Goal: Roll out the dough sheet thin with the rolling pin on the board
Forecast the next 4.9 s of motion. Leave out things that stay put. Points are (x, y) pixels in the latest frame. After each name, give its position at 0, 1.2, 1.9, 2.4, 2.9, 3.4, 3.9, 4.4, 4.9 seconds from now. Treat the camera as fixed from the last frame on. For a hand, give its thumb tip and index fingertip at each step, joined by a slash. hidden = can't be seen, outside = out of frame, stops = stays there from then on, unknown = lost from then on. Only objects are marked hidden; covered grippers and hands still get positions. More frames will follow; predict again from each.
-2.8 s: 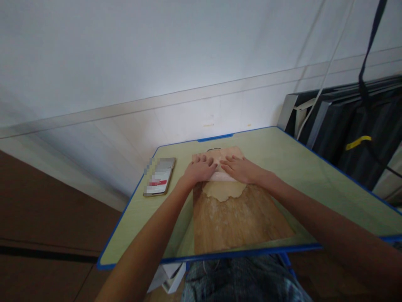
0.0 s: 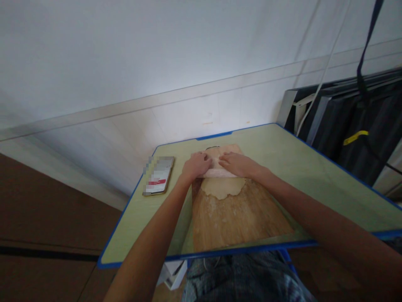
wooden rolling pin: (224, 173) (227, 179) (227, 178) (224, 173) (225, 180) (222, 175) (222, 184) (226, 182) (228, 190)
left hand: (209, 159)/(207, 161) (210, 166)/(207, 161) (210, 163)/(207, 158) (211, 159)/(207, 159) (209, 167)/(208, 162) (212, 157)/(206, 156) (207, 169)/(205, 163) (215, 163)/(210, 157) (211, 167)/(206, 160)
right hand: (219, 163)/(219, 164) (214, 177)/(216, 164) (214, 173)/(217, 162) (214, 166)/(216, 159) (220, 174)/(218, 166) (222, 168)/(221, 163) (222, 184)/(217, 174) (236, 186)/(235, 173) (231, 200)/(235, 183)

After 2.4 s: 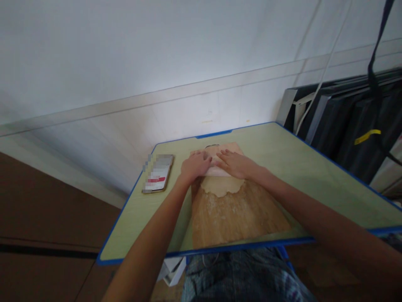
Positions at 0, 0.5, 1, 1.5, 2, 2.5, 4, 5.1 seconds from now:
wooden rolling pin: (224, 171) (225, 179) (221, 174) (221, 182) (226, 180) (227, 188) (224, 194) (221, 199)
left hand: (210, 157)/(207, 157) (208, 165)/(208, 160) (212, 155)/(205, 154) (206, 167)/(205, 161) (215, 161)/(209, 155) (211, 165)/(205, 158) (209, 168)/(207, 160) (205, 172)/(203, 164)
right hand: (214, 164)/(216, 158) (220, 172)/(217, 164) (222, 167)/(220, 161) (221, 182)/(217, 173) (236, 184)/(235, 171) (231, 198)/(235, 181) (234, 214)/(229, 194) (227, 227)/(227, 200)

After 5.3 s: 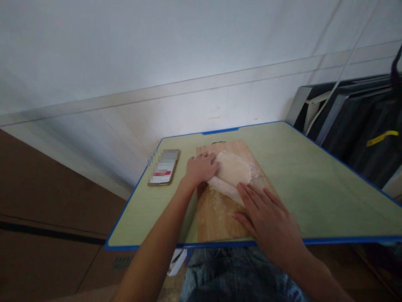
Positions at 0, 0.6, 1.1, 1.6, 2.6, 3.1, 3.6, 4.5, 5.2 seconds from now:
wooden rolling pin: (229, 190) (225, 196) (231, 185) (229, 191) (224, 188) (224, 186) (224, 187) (224, 189) (228, 198)
left hand: (218, 161)/(215, 155) (208, 172)/(207, 165) (219, 158)/(214, 156) (211, 167)/(210, 165) (211, 185)/(207, 174) (218, 191)/(213, 178) (216, 191)/(209, 177) (215, 193)/(209, 180) (227, 211)/(217, 190)
right hand: (236, 210)/(237, 188) (234, 218)/(233, 196) (240, 195)/(239, 178) (237, 203)/(234, 185) (230, 175)/(227, 167) (231, 168)/(226, 162) (229, 167)/(224, 161) (230, 172)/(224, 163) (237, 185)/(229, 173)

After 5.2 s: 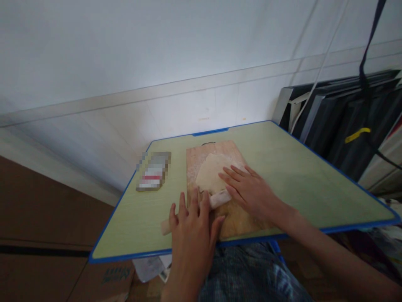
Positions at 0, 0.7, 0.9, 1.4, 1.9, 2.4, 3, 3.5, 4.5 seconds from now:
wooden rolling pin: (217, 200) (215, 192) (217, 202) (216, 196) (209, 188) (215, 188) (214, 181) (211, 178) (211, 183)
left hand: (216, 212)/(207, 192) (210, 202)/(201, 185) (217, 219)/(210, 194) (214, 214)/(206, 190) (206, 214)/(200, 191) (210, 226)/(209, 197) (217, 225)/(227, 194) (239, 213)/(235, 184) (233, 218)/(235, 192)
right hand: (226, 186)/(218, 174) (215, 175)/(212, 167) (224, 188)/(219, 177) (218, 179)/(215, 170) (198, 160)/(199, 158) (212, 160)/(208, 158) (208, 159)/(199, 154) (186, 158)/(186, 161) (189, 162)/(185, 163)

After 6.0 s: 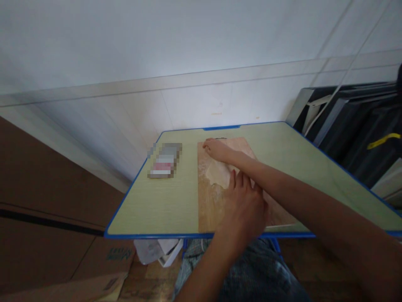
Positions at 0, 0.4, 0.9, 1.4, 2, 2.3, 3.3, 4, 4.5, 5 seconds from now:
wooden rolling pin: (232, 169) (231, 172) (231, 171) (222, 175) (230, 173) (218, 177) (219, 177) (219, 173) (219, 171) (227, 169)
left hand: (264, 199)/(260, 176) (271, 204)/(265, 186) (270, 202)/(264, 184) (259, 208)/(256, 190) (270, 204)/(264, 188) (257, 210)/(256, 189) (257, 208)/(257, 187) unknown
right hand: (208, 149)/(203, 150) (204, 148)/(202, 151) (201, 149)/(198, 151) (185, 158)/(190, 153) (195, 153)/(194, 151) (183, 160)/(189, 155) (190, 156)/(192, 154) (184, 152)/(186, 148) (192, 148)/(192, 145) (197, 147)/(194, 146)

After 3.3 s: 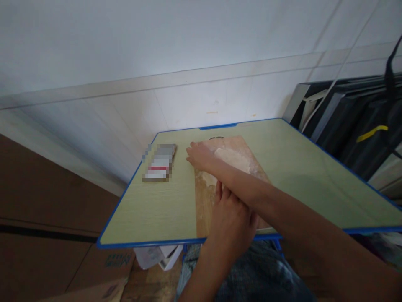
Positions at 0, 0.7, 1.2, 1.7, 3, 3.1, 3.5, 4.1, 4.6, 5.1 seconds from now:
wooden rolling pin: (217, 178) (217, 174) (216, 171) (225, 169) (207, 173) (207, 172) (213, 174) (208, 173) (216, 181) (205, 174)
right hand: (187, 157)/(189, 154) (181, 153)/(183, 148) (188, 148)/(189, 145) (194, 148)/(191, 146) (189, 154)/(184, 155) (193, 153)/(188, 153) (197, 151)/(191, 151) (196, 155)/(192, 154) (232, 164)/(225, 156) (201, 149)/(198, 147)

